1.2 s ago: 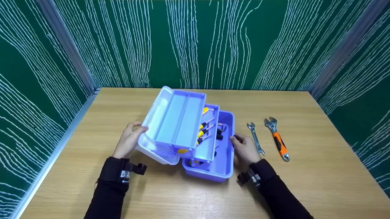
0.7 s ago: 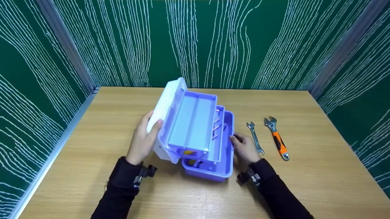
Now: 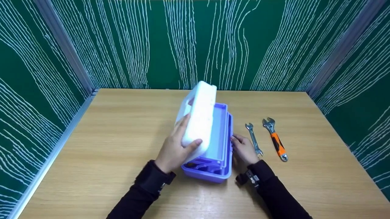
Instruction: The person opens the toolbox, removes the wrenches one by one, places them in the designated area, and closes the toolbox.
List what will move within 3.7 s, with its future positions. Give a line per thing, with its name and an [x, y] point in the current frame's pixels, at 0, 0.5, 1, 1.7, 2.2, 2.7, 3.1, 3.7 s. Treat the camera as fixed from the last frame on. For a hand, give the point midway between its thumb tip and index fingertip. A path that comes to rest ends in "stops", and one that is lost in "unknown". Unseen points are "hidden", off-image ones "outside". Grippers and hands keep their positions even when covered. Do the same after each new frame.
left hand: [204, 124] [230, 141] [239, 152] stops
right hand: [238, 134] [238, 135] [239, 135] [240, 135] [244, 135] [252, 134] [246, 135] unknown

